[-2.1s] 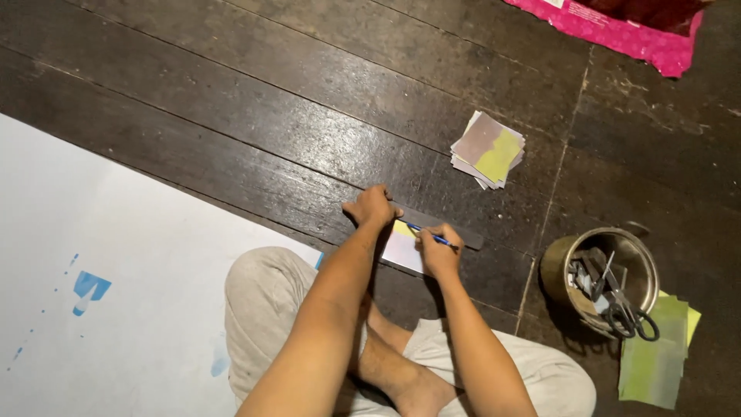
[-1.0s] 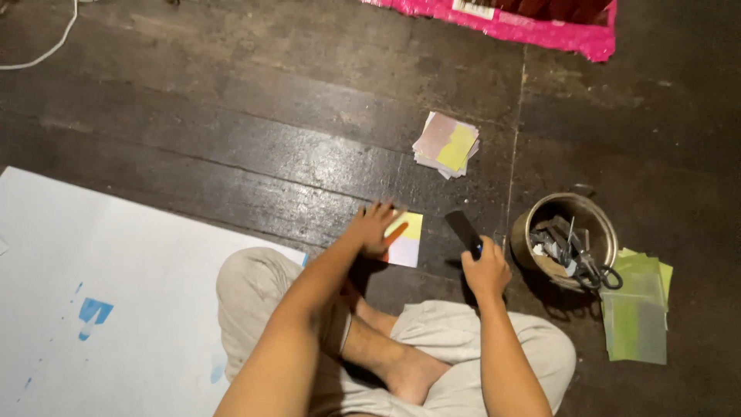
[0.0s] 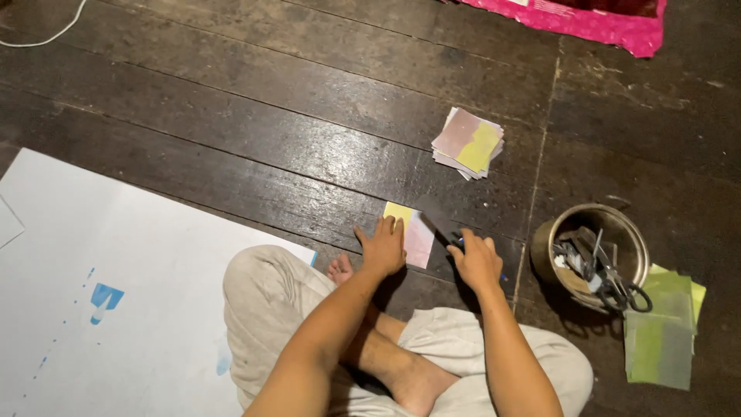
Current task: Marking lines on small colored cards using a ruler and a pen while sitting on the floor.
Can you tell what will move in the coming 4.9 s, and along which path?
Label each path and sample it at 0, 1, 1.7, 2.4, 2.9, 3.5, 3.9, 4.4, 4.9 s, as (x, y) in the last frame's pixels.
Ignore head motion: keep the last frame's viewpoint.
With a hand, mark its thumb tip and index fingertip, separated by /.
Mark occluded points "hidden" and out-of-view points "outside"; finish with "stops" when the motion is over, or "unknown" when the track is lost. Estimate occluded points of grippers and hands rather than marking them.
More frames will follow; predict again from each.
metal ruler: (445, 236) (415, 225) (420, 230) (420, 232) (418, 233) (415, 230) (421, 231) (428, 253) (476, 241)
blue pen: (475, 254) (451, 240) (424, 243) (458, 260) (444, 255) (420, 241) (490, 264) (476, 260) (503, 254)
pink and yellow-green card: (408, 235) (401, 249) (401, 249) (401, 249) (401, 249) (401, 249) (401, 249) (401, 249) (410, 250)
left hand: (404, 252)/(400, 222) (394, 216)/(391, 207) (395, 220)/(389, 211) (393, 221)/(390, 216) (392, 220)/(389, 215) (390, 219)/(386, 214) (393, 224)/(389, 209) (405, 268)/(406, 250) (399, 262)/(403, 234)
right hand: (451, 249)/(464, 234) (426, 239)/(429, 226) (411, 239)/(419, 241) (448, 252)/(451, 256) (437, 249)/(441, 253) (411, 237)/(416, 239) (480, 256)/(486, 259) (450, 264)/(440, 238) (500, 259)/(500, 250)

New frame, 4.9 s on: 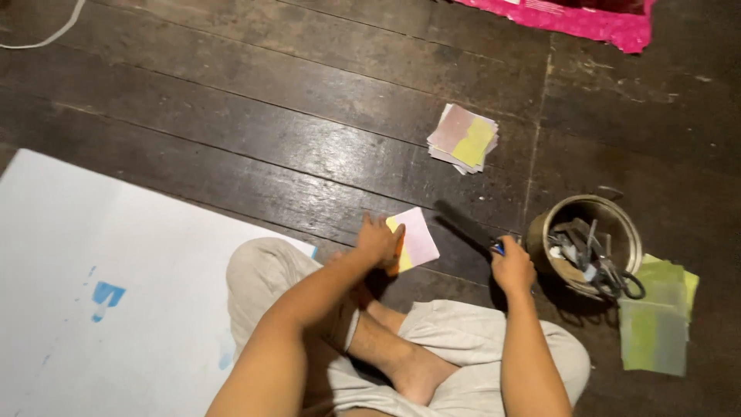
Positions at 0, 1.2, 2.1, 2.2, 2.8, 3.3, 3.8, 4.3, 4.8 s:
metal ruler: (474, 235) (454, 221) (403, 195) (404, 195) (399, 193) (396, 201) (408, 207) stops
blue pen: (500, 248) (474, 246) (442, 216) (442, 215) (437, 213) (434, 220) (443, 221) (414, 221) (436, 231)
pink and yellow-green card: (408, 241) (402, 217) (398, 221) (399, 222) (400, 223) (400, 229) stops
left hand: (397, 254)/(402, 227) (408, 231)/(397, 203) (407, 227)/(385, 189) (407, 226)/(386, 188) (403, 229)/(382, 186) (383, 195)/(375, 185) (383, 194)/(381, 185) stops
right hand: (497, 253)/(498, 244) (464, 246)/(475, 231) (423, 213)/(419, 197) (420, 212)/(418, 198) (413, 210)/(415, 191) (411, 216)/(412, 198) (441, 217)/(442, 222) (408, 220)/(416, 224) (428, 229)/(433, 229)

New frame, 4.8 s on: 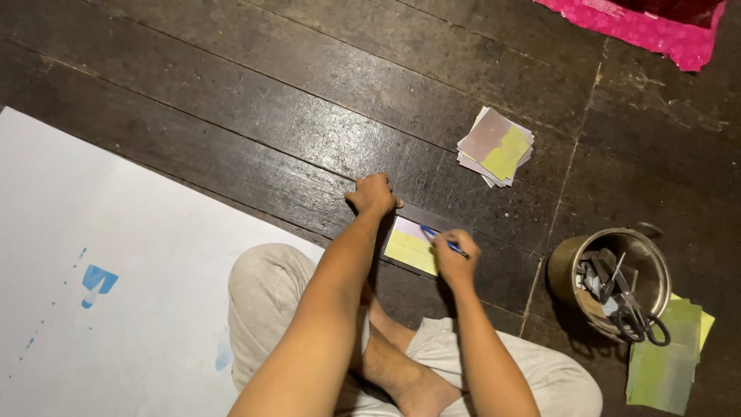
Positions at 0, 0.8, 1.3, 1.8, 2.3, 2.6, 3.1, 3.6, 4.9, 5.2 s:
metal ruler: (418, 215) (416, 221) (420, 231) (410, 251) (436, 252) (431, 237) (424, 203) (419, 204) (440, 231) (449, 232)
blue pen: (446, 242) (465, 309) (456, 311) (633, 404) outside (675, 379) (617, 272) (566, 177) (474, 272) (492, 273)
pink and yellow-green card: (415, 244) (417, 255) (425, 272) (674, 340) (687, 402) (708, 402) stops
pink and yellow-green card: (497, 145) (497, 145) (497, 145) (497, 145) (497, 145) (497, 145) (502, 157) (538, 158) (434, 242) (428, 260)
small stack of green and gray cards: (497, 147) (497, 147) (497, 147) (497, 147) (497, 147) (497, 147) (503, 159) (538, 159) (578, 159) (578, 159)
left hand: (392, 199)/(392, 189) (414, 244)/(392, 219) (395, 250)/(376, 229) (404, 266)/(399, 235) (423, 264)/(419, 242) (425, 252)/(412, 232) (426, 223)/(407, 207) (421, 223)/(405, 206) (429, 243)/(436, 227) (433, 239)/(436, 230)
right hand: (438, 239)/(443, 240) (475, 273)/(479, 268) (445, 282)/(443, 281) (673, 369)/(688, 376) outside (564, 280)/(593, 275) (496, 171)/(536, 174) (552, 170)/(560, 181) (458, 250)/(463, 255) (462, 249)/(473, 234)

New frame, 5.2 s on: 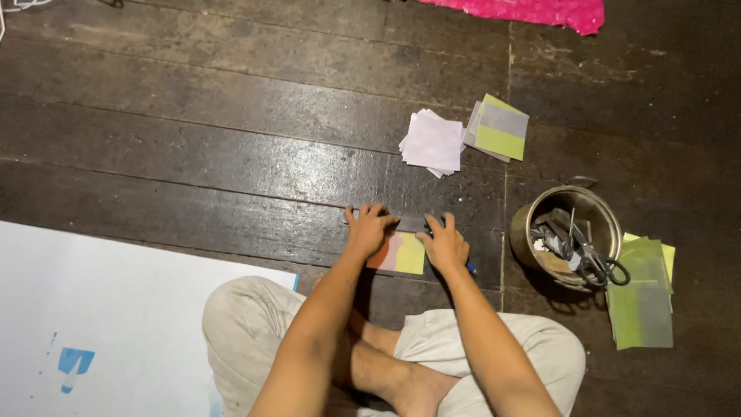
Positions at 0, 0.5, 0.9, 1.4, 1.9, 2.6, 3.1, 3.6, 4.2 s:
blue pen: (453, 253) (457, 250) (467, 247) (405, 250) (416, 250) (441, 256) (457, 251) (430, 249) (444, 256)
pink and yellow-green card: (397, 248) (397, 248) (397, 248) (397, 248) (397, 248) (447, 261) (438, 254) (411, 249) (406, 246)
left hand: (392, 233)/(394, 224) (386, 232)/(387, 224) (391, 231)/(379, 213) (388, 232)/(372, 214) (389, 228)/(373, 215) (390, 229)/(377, 215) (388, 237)/(381, 216) (385, 229)/(380, 210) (397, 261)/(394, 221)
right hand: (420, 236)/(428, 220) (426, 240)/(434, 224) (477, 233)/(462, 239) (390, 250)/(396, 250) (407, 248)/(411, 249) (428, 250)/(434, 253) (450, 261)/(461, 247) (407, 258)/(436, 243) (416, 257)/(425, 235)

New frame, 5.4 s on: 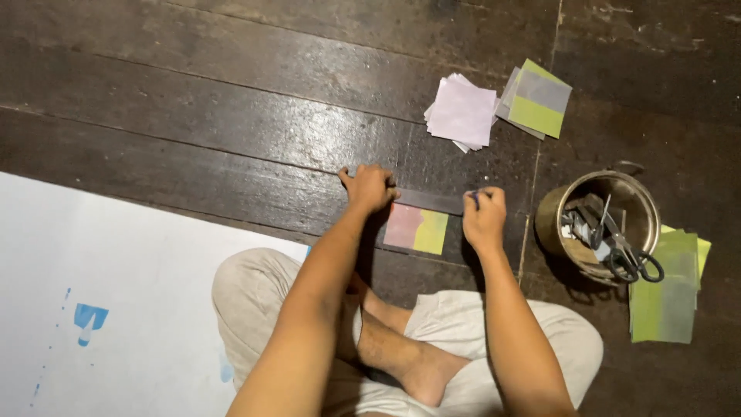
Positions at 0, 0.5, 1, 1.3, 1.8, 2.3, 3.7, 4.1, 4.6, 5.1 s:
blue pen: (475, 195) (416, 223) (447, 227) (424, 222) (479, 229) (471, 220) (474, 219) (468, 215) (443, 218) (422, 218)
left hand: (391, 192)/(390, 187) (394, 193)/(387, 188) (392, 191)/(388, 187) (392, 190)/(389, 186) (396, 188)/(392, 179) (406, 218)/(413, 196) (412, 227)/(395, 193) (397, 196)/(394, 191) stops
right hand: (467, 198)/(469, 198) (403, 218)/(411, 221) (438, 221)/(442, 224) (416, 215)/(418, 218) (468, 223)/(471, 226) (454, 221)/(448, 199) (452, 218)/(451, 203) (442, 211)/(447, 195) (425, 213)/(426, 220) (409, 214)/(413, 216)

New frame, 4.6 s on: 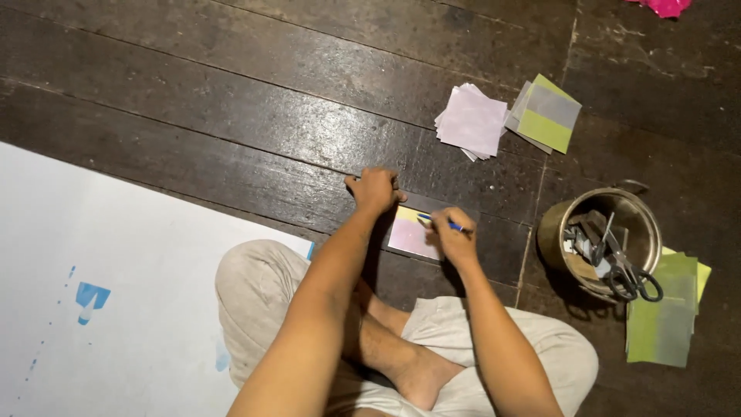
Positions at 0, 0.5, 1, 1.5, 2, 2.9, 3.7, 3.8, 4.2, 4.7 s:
metal ruler: (420, 203) (422, 205) (425, 204) (423, 203) (440, 207) (485, 214) (474, 212) (474, 207) (443, 206) (427, 199)
blue pen: (447, 224) (426, 222) (426, 221) (496, 240) (472, 225) (505, 237) (497, 226) (496, 227) (481, 225) (472, 216)
pink and yellow-green card: (417, 229) (417, 229) (417, 229) (417, 229) (431, 224) (423, 236) (423, 216) (424, 217) (428, 217) (427, 224)
left hand: (401, 196)/(396, 183) (402, 197)/(395, 189) (403, 196)/(399, 184) (402, 196)/(400, 176) (415, 245)/(409, 180) (438, 254)/(427, 218) (411, 216)/(408, 200) (410, 214)/(404, 199) (416, 214)/(398, 190) (416, 206)/(410, 194)
right hand: (430, 218)/(430, 225) (413, 217)/(417, 220) (415, 216)/(419, 219) (488, 234)/(489, 234) (457, 227)/(458, 207) (484, 238)/(501, 226) (481, 231)/(495, 219) (481, 230)/(493, 218) (464, 231)/(465, 213) (450, 215)/(450, 202)

